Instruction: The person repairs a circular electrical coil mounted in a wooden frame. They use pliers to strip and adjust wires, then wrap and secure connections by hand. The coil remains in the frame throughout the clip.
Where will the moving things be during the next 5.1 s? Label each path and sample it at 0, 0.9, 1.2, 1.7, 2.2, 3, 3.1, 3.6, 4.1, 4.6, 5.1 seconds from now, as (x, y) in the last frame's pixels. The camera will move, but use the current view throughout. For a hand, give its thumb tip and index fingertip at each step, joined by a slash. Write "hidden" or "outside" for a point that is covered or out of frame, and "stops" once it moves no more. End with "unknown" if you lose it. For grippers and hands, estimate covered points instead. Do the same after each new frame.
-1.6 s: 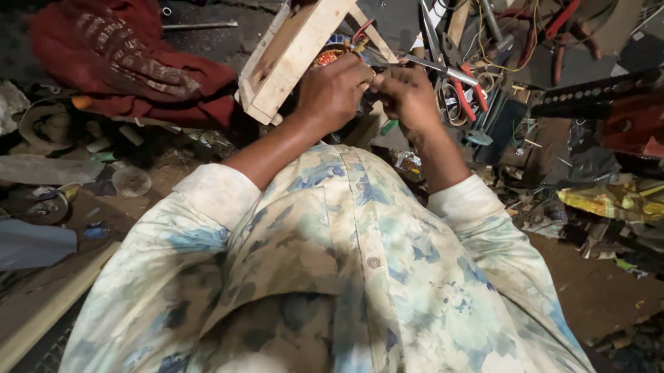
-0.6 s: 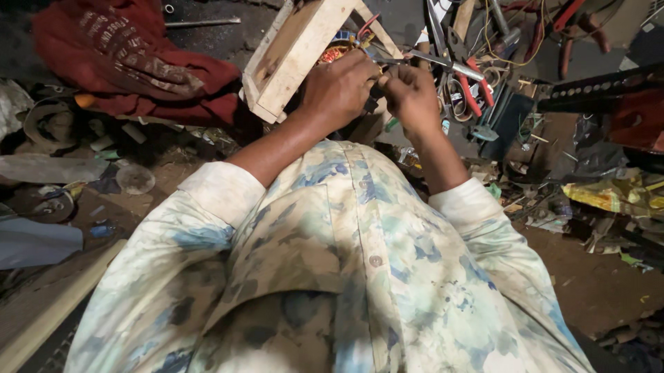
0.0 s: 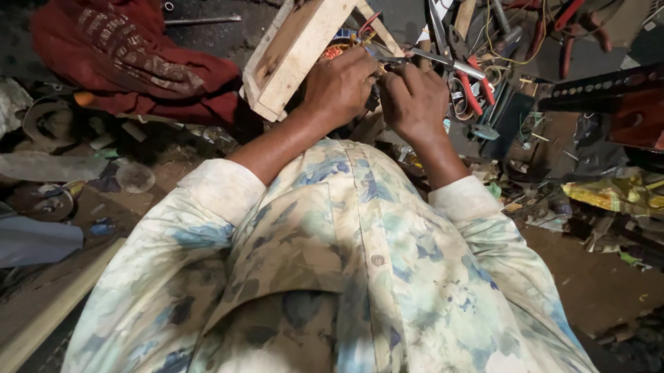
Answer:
small knife with silver metal handle: (451, 63) (451, 63) (451, 63) (451, 63) (451, 63) (451, 63) (451, 63) (451, 63) (451, 63) (433, 54) (398, 110)
left hand: (369, 78)/(376, 66) (371, 78)/(375, 67) (372, 76)/(378, 69) (370, 73)/(377, 65) (369, 72)/(376, 63) (370, 76)/(371, 69) (370, 76)/(372, 68) (369, 76)/(374, 68) (366, 79)/(367, 72) stops
right hand: (381, 85)/(386, 77) (380, 84)/(386, 77) (390, 71)/(390, 80) (378, 79)/(385, 77) (383, 87)/(386, 75) (386, 87)/(387, 77) (383, 87)/(384, 77) (389, 81)/(394, 78) (375, 82)/(381, 78) (441, 49)/(438, 32) (398, 75)/(384, 77)

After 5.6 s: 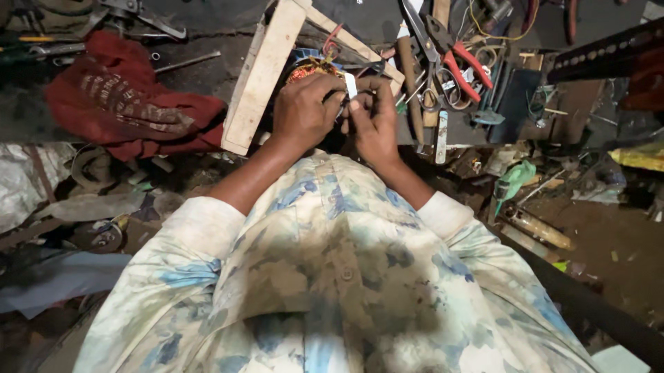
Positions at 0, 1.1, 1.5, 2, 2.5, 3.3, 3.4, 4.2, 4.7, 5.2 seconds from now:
small knife with silver metal handle: (352, 91) (441, 74) (412, 23) (435, 3) (438, 43) (358, 96) (357, 95) (361, 93) (370, 83) (374, 85)
left hand: (342, 95)/(343, 86) (344, 92)/(348, 83) (348, 86)/(352, 74) (354, 82)/(363, 70) (356, 84)/(361, 71) (349, 91)/(357, 82) (349, 90)/(356, 82) (349, 92)/(356, 83) (352, 94)/(356, 85) (355, 96)/(359, 87)
right hand: (352, 101)/(356, 88) (377, 88)/(378, 72) (374, 82)/(358, 81) (384, 73)/(377, 66) (383, 103)/(376, 98) (363, 106)/(369, 92) (364, 104)/(368, 92) (367, 102)/(370, 91) (365, 97)/(372, 83) (372, 99)/(380, 87)

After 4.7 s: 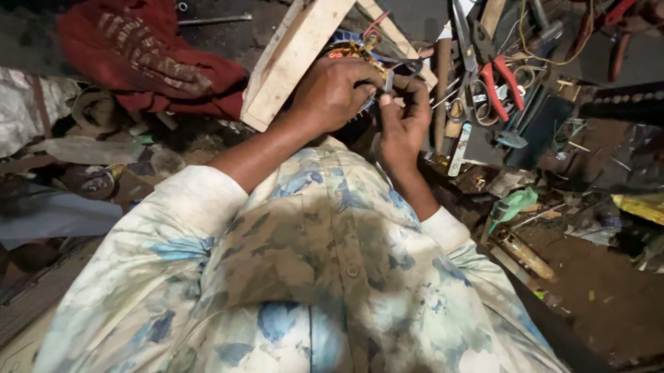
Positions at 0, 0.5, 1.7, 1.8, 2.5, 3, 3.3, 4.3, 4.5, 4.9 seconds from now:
small knife with silver metal handle: (389, 84) (391, 88) (429, 45) (439, 71) stops
left hand: (371, 90)/(377, 81) (374, 92)/(380, 84) (357, 84)/(352, 74) (354, 83)/(351, 75) (350, 76)/(347, 66) (349, 78)/(346, 68) (351, 76)/(353, 66) (353, 74)/(349, 69) (349, 72)/(346, 69) (347, 75)/(341, 73)
right hand: (384, 95)/(394, 82) (391, 98)/(401, 87) (416, 42)/(416, 27) (397, 60)/(387, 44) (359, 75)/(352, 64) (358, 78)/(353, 63) (363, 69)/(360, 59) (361, 68)/(352, 54) (362, 73)/(355, 60) (353, 71)/(355, 58)

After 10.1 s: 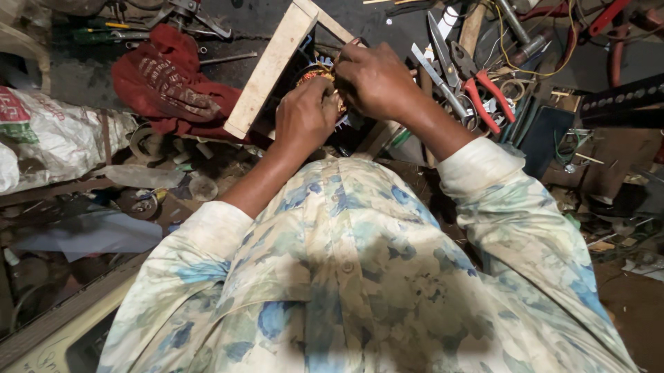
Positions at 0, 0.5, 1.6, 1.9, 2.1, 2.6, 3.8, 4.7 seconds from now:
left hand: (338, 95)/(332, 85) (336, 88)/(330, 83) (332, 91)/(327, 82) (329, 94)/(326, 88) (332, 94)/(329, 91) (327, 111)/(324, 103) (306, 75)/(289, 34) (303, 73)/(287, 28)
right hand: (347, 93)/(343, 77) (350, 87)/(345, 79) (345, 88)/(340, 84) (344, 91)/(338, 80) (341, 90)/(339, 81) (361, 93)/(366, 78) (375, 67)/(379, 66) (354, 112)/(359, 114)

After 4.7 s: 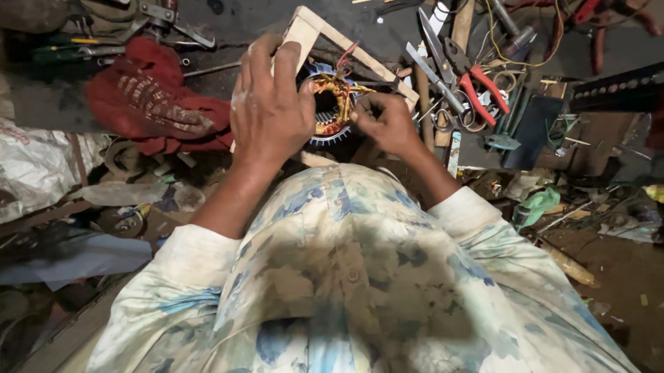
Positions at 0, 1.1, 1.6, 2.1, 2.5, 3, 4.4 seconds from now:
left hand: (309, 86)/(293, 43) (300, 84)/(289, 50) (300, 84)/(289, 47) (301, 83)/(288, 49) (302, 83)/(290, 47) (301, 86)/(290, 45) (309, 98)/(298, 61)
right hand: (354, 115)/(358, 117) (348, 127)/(354, 125) (346, 122)/(353, 122) (349, 120)/(355, 121) (356, 123)/(365, 121) (345, 88)/(352, 66) (343, 79)/(346, 75)

